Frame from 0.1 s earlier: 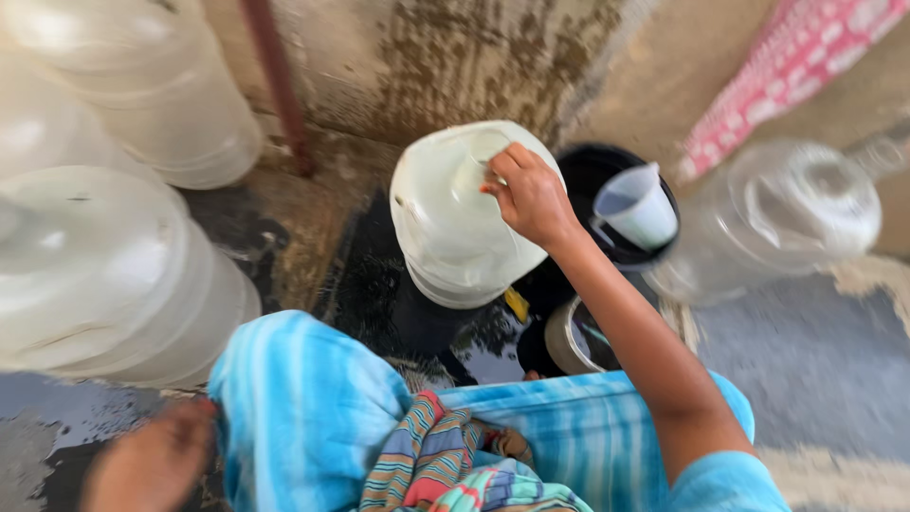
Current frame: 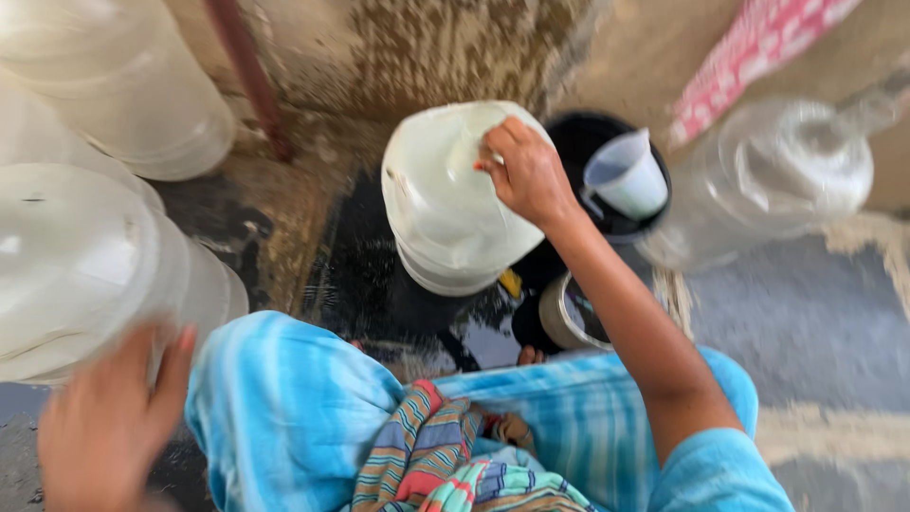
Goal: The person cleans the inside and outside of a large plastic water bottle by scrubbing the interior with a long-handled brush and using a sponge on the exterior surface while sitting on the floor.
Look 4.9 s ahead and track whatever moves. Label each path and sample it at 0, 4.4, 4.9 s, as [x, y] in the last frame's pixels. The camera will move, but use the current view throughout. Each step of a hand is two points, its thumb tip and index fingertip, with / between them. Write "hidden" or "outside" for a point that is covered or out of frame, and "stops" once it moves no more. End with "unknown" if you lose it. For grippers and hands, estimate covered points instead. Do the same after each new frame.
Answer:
large dented plastic water bottle: [462, 196] hidden [414, 181]
right hand: [483, 162]/[491, 151] [492, 307]/[499, 295] [479, 308]/[483, 304]

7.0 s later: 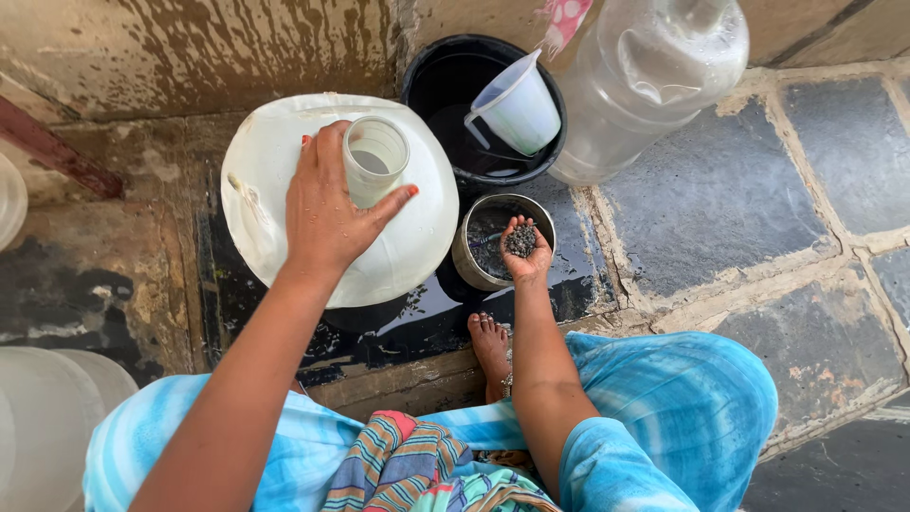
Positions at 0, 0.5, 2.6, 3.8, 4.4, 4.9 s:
large dented plastic water bottle: [341, 199] [416, 218] [415, 200] [382, 181] [407, 196] [435, 209]
handful of dark gravel: [520, 240] [543, 213] hidden [532, 225] [519, 238] [568, 190]
left hand: [412, 190]/[352, 125] [479, 199]/[444, 134] [479, 179]/[445, 108] [432, 172]/[400, 104] [463, 184]/[435, 113] [502, 201]/[485, 135]
right hand: [533, 224]/[530, 214] [561, 201]/[563, 190] [518, 197]/[513, 209] [540, 200]/[531, 211] [533, 214]/[524, 206] [593, 170]/[595, 165]

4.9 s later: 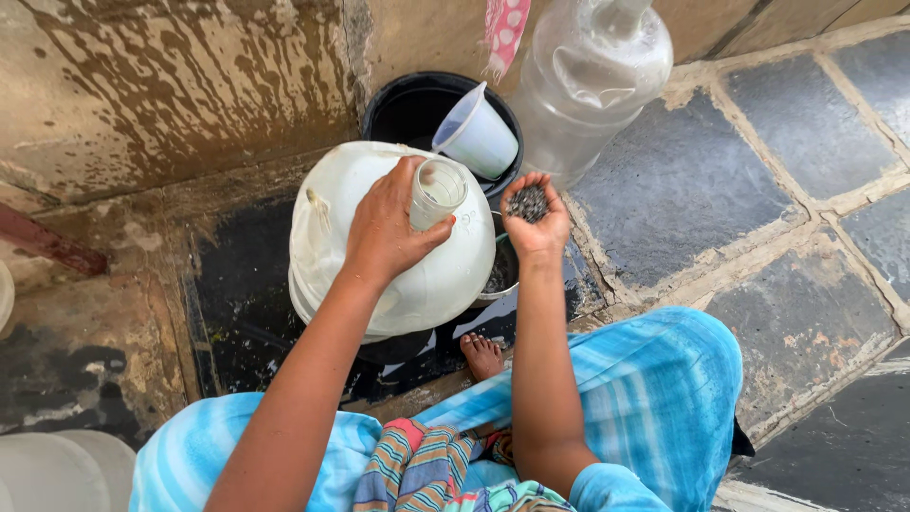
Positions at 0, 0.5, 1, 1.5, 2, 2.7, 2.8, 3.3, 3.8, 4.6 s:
large dented plastic water bottle: [392, 239] [396, 240] [385, 243] [386, 244] [378, 245] [368, 254] [374, 259] [363, 257] [349, 277] [367, 268]
handful of dark gravel: [528, 203] [497, 145] [485, 150] [468, 158] hidden hidden hidden hidden hidden hidden
purple and teal toothbrush: hidden hidden hidden hidden hidden [478, 252] [477, 252] [471, 250] [451, 216] [394, 178]
left hand: [453, 222]/[425, 166] [465, 221]/[439, 160] [464, 222]/[437, 163] [465, 223]/[436, 164] [447, 224]/[418, 165] [430, 239]/[399, 176] [433, 244]/[403, 180] [408, 234]/[374, 174] [348, 220]/[325, 172] [372, 238]/[351, 179]
right hand: [546, 182]/[546, 177] [526, 100]/[502, 110] [529, 102]/[485, 124] [530, 111]/[463, 136] [594, 144]/[564, 148] [464, 253]/[466, 256] [460, 254]/[463, 255] [475, 236]/[485, 228] [487, 138]/[513, 104] [374, 111]/[392, 110]

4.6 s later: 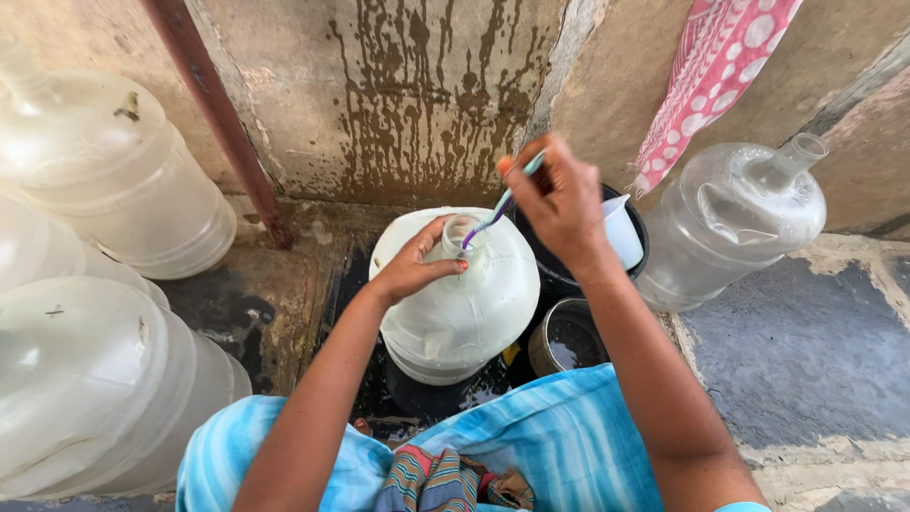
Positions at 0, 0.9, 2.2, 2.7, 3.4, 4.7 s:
purple and teal toothbrush: [503, 201] [475, 217] [503, 195] [516, 197] [478, 215] [472, 232]
left hand: [467, 269]/[468, 218] [475, 273]/[467, 221] [476, 279]/[465, 225] [454, 284]/[458, 217] [448, 282]/[462, 217] [456, 286]/[458, 223]
right hand: [505, 170]/[519, 173] [474, 188]/[477, 188] [533, 157]/[525, 160] [521, 167]/[523, 174] [477, 179]/[479, 189] [451, 206]/[465, 210]

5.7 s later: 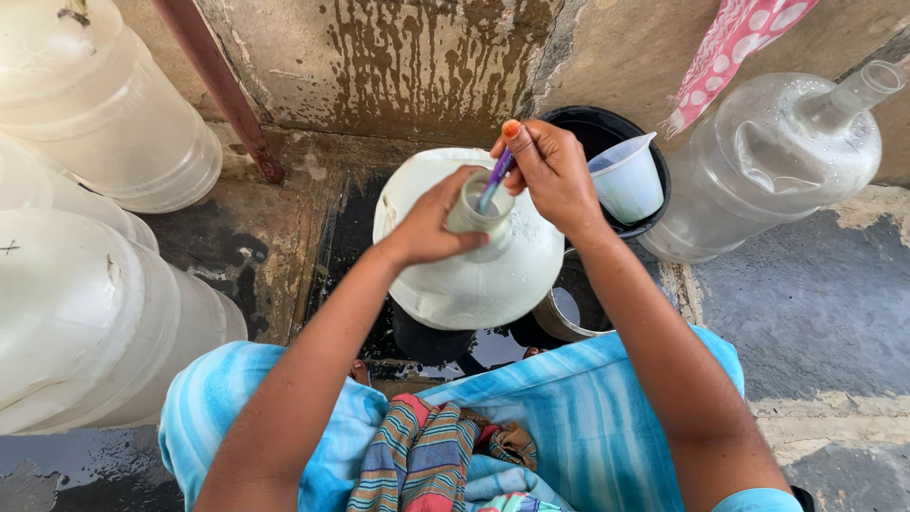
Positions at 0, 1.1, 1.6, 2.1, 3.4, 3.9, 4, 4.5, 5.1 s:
large dented plastic water bottle: [469, 242] [446, 223] [445, 224] [443, 225] [443, 228] [444, 230] [444, 229] [442, 227] [435, 228]
purple and teal toothbrush: [498, 174] [487, 172] [480, 183] [473, 191] [504, 191] [495, 193] [514, 186] [474, 181] [474, 200]
left hand: [485, 242]/[487, 171] [454, 244]/[483, 174] [453, 242]/[483, 179] [450, 240]/[483, 177] [442, 242]/[481, 193] [439, 246]/[482, 194] [440, 245]/[483, 197] [484, 238]/[460, 162] [457, 254]/[473, 175]
right hand: [510, 127]/[500, 158] [494, 143]/[494, 142] [479, 147]/[489, 167] [474, 155]/[478, 167] [514, 158]/[514, 175] [507, 151]/[502, 168] [523, 151]/[520, 169] [478, 152]/[479, 162] [464, 172]/[472, 179]

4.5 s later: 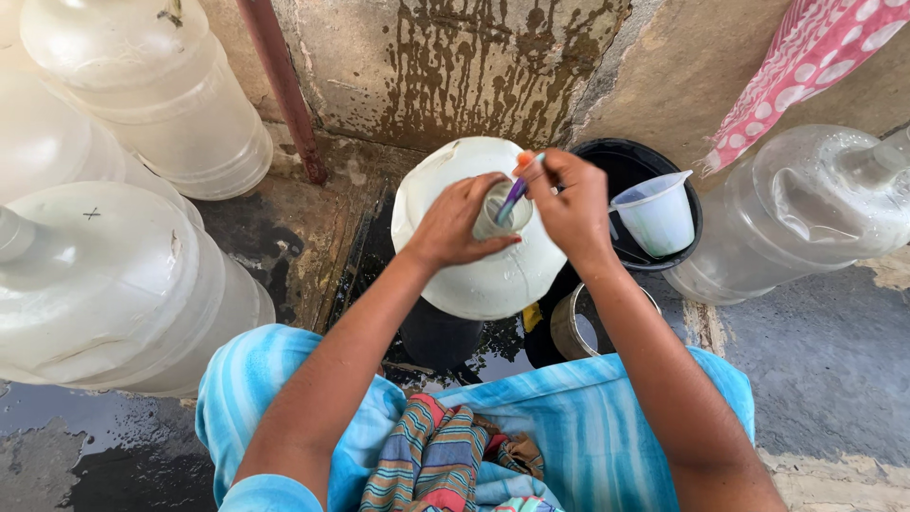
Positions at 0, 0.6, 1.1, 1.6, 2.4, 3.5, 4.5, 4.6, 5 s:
purple and teal toothbrush: [516, 189] [516, 205] [518, 192] [548, 177] [501, 204] [514, 205] [505, 209] stops
left hand: [517, 245]/[503, 171] [488, 258]/[512, 185] [499, 269]/[500, 180] [500, 246]/[494, 181] [495, 251]/[500, 188] [491, 255]/[505, 185] [497, 252]/[511, 184] stops
right hand: [524, 162]/[522, 172] [509, 178]/[515, 186] [516, 157]/[521, 175] [565, 138]/[559, 155] [503, 177]/[503, 184] [519, 174]/[523, 182] [504, 181]/[513, 191] stops

